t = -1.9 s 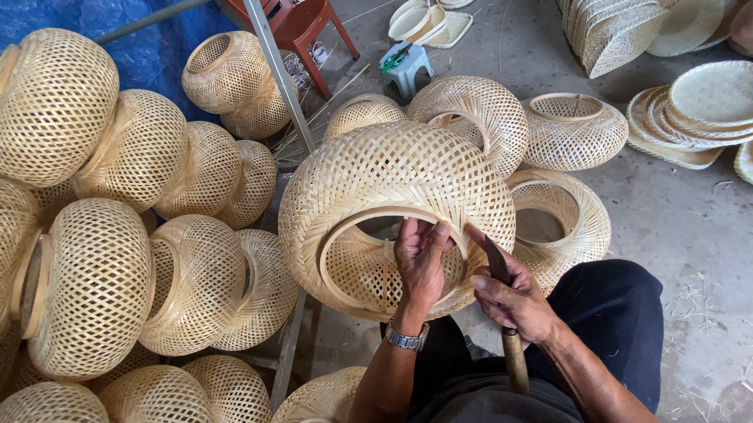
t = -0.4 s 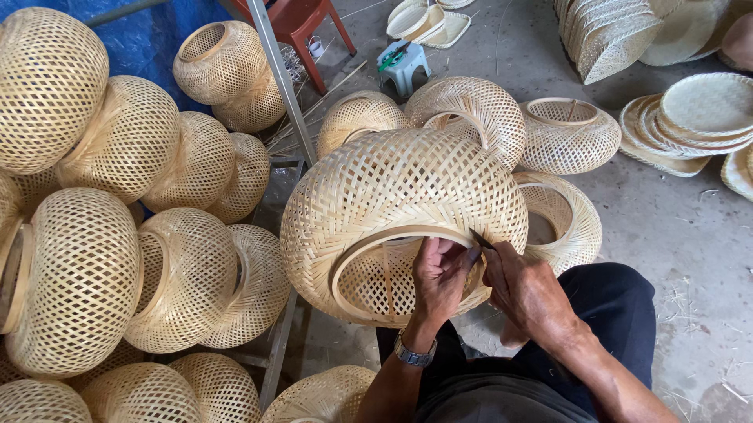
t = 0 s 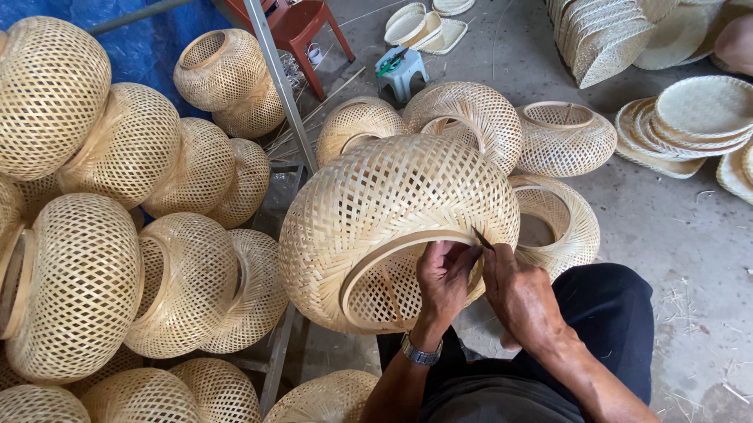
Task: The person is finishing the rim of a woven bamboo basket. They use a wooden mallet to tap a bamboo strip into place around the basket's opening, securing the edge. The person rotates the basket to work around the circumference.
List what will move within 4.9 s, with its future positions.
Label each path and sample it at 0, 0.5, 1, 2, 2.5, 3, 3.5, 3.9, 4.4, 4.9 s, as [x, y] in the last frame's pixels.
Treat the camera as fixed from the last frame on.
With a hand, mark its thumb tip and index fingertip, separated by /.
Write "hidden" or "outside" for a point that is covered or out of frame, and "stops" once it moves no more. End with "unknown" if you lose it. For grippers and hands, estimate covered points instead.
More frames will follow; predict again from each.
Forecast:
round woven bamboo basket: [398, 229] [398, 228] [402, 227] [405, 231] [409, 230] [410, 227] [417, 230] stops
wooden-handled knife: [485, 242] [480, 238] [509, 268] [528, 305] [529, 304] [530, 302] [489, 253] [488, 254] [486, 253] [490, 248]
left hand: [478, 249]/[472, 235] [473, 251]/[463, 229] [469, 256]/[459, 233] [468, 261]/[454, 230] [449, 248]/[443, 235] [459, 242]/[448, 228] [476, 269]/[453, 232] [478, 273]/[451, 231] [484, 270]/[463, 231] [480, 271]/[467, 235]
right hand: [489, 271]/[493, 257] [489, 251]/[482, 240] [491, 253]/[473, 235] [491, 250]/[476, 255] [502, 255]/[495, 280] [507, 252]/[497, 276] [494, 274]/[488, 249] [494, 279]/[491, 255] [499, 285]/[491, 251] [504, 292]/[493, 246]

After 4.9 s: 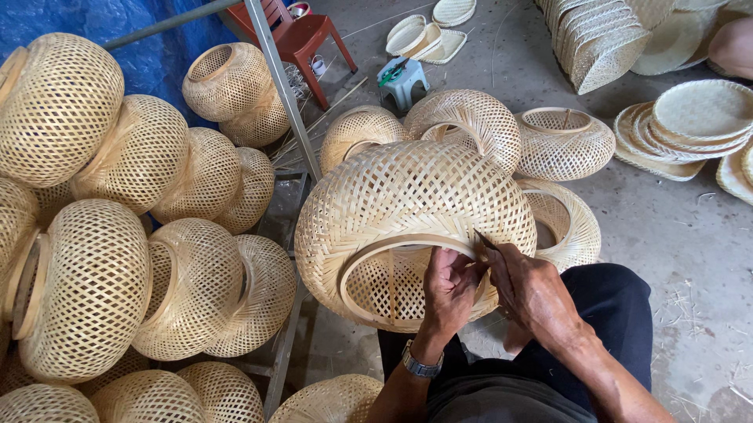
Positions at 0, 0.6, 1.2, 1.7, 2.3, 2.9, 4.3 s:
wooden-handled knife: [488, 244] [484, 253] [525, 315] [521, 317] [567, 300] [547, 305] [542, 310]
left hand: [478, 266]/[464, 232] [478, 268]/[454, 236] [472, 264]/[464, 243] [471, 264]/[465, 239] [449, 243]/[446, 238] [448, 243]/[445, 235] [472, 243]/[475, 242]
right hand: [502, 286]/[491, 242] [494, 286]/[488, 252] [490, 276]/[478, 238] [481, 282]/[468, 245] [514, 268]/[533, 211] [501, 274]/[526, 225] [506, 265]/[510, 284]

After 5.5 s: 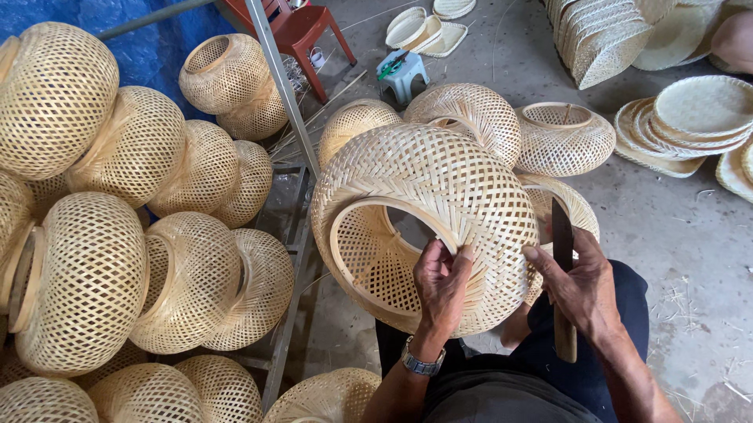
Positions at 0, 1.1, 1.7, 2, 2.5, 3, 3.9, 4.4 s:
round woven bamboo basket: [424, 228] [415, 201] [403, 219] [400, 220] [390, 219] [389, 222] stops
wooden-handled knife: [564, 280] [549, 274] [528, 266] [525, 264] [538, 286] [522, 321] [508, 310] [501, 307]
left hand: [467, 251]/[465, 245] [428, 194]/[431, 176] [420, 202]/[418, 186] [443, 231]/[428, 202] [456, 256]/[419, 213] [461, 261]/[420, 221] stops
right hand: [530, 253]/[540, 227] [503, 255]/[536, 210] [481, 245]/[519, 199] [476, 247]/[516, 199] [518, 256]/[515, 246] [479, 281]/[479, 285] [479, 270]/[479, 292] [478, 266]/[473, 291]

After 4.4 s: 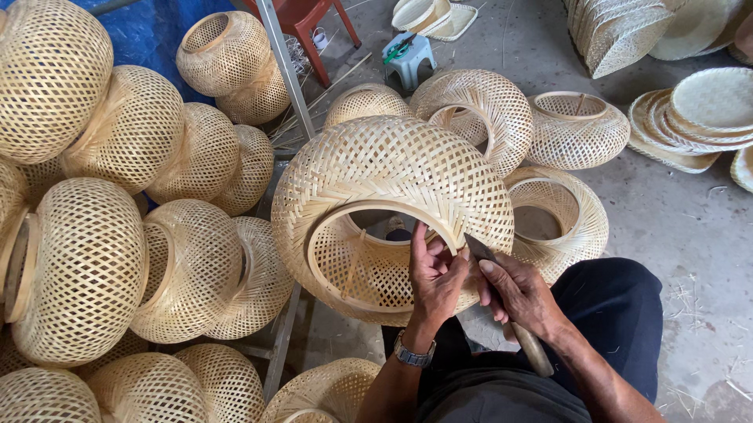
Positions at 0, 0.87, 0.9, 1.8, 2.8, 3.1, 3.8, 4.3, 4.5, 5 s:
wooden-handled knife: [509, 305] [516, 305] [515, 302] [511, 293] [530, 299] [538, 286] [513, 319] [514, 318] [513, 320] [516, 313]
left hand: [465, 255]/[423, 213] [452, 257]/[415, 221] [452, 256]/[414, 221] [449, 256]/[407, 223] [448, 251]/[407, 220] [453, 243]/[424, 217] [435, 247]/[417, 219] [432, 248]/[411, 219] [432, 246]/[411, 218] [452, 255]/[405, 218]
right hand: [487, 263]/[481, 288] [488, 268]/[487, 290] [486, 269]/[485, 290] [490, 269]/[489, 276] [501, 266]/[492, 264] [517, 255]/[515, 246] [481, 291]/[467, 249] [483, 290]/[469, 248] [483, 294]/[467, 249] [492, 285]/[474, 255]

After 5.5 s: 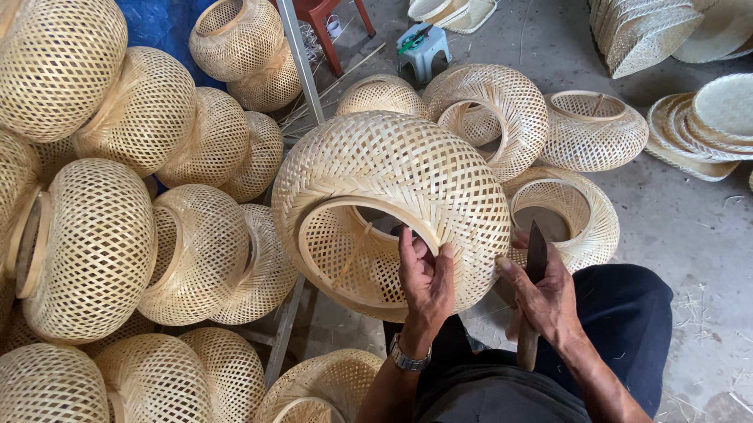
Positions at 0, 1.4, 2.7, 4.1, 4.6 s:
round woven bamboo basket: [391, 215] [390, 214] [420, 225] [386, 211] [385, 213]
wooden-handled knife: [532, 294] [528, 304] [563, 280] [485, 256] [471, 236]
left hand: [448, 250]/[405, 221] [446, 265]/[394, 232] [372, 234]/[388, 206] [421, 216]/[401, 189] [423, 222]/[401, 194]
right hand: [503, 263]/[517, 233] [492, 282]/[507, 245] [513, 275]/[540, 209] [484, 268]/[486, 248] [478, 258]/[485, 251]

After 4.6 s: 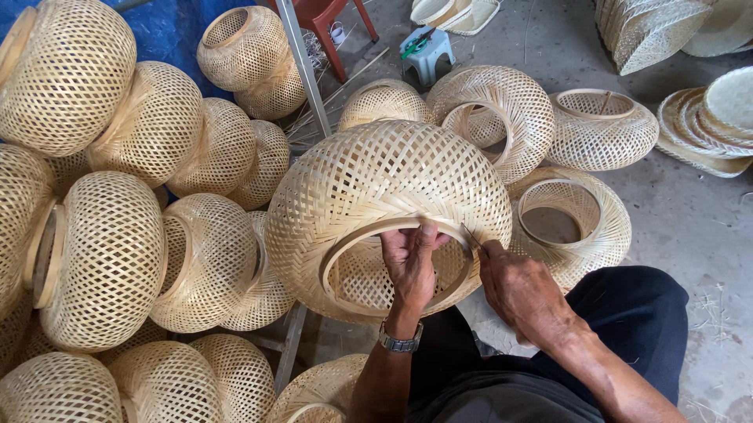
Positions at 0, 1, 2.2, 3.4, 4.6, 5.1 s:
round woven bamboo basket: [388, 220] [388, 233] [391, 229] [391, 225] [417, 221] [419, 221]
wooden-handled knife: [475, 241] [521, 292] [512, 285] [527, 263] [561, 273] [556, 273]
left hand: [426, 228]/[404, 201] [424, 240]/[401, 212] [404, 234]/[394, 208] [436, 240]/[427, 217] [474, 249]/[468, 220] [478, 253]/[473, 229]
right hand: [482, 263]/[490, 256] [482, 261]/[476, 260] [476, 264]/[467, 254] [479, 249]/[501, 196] [515, 249]/[524, 212] [515, 294]/[489, 263]

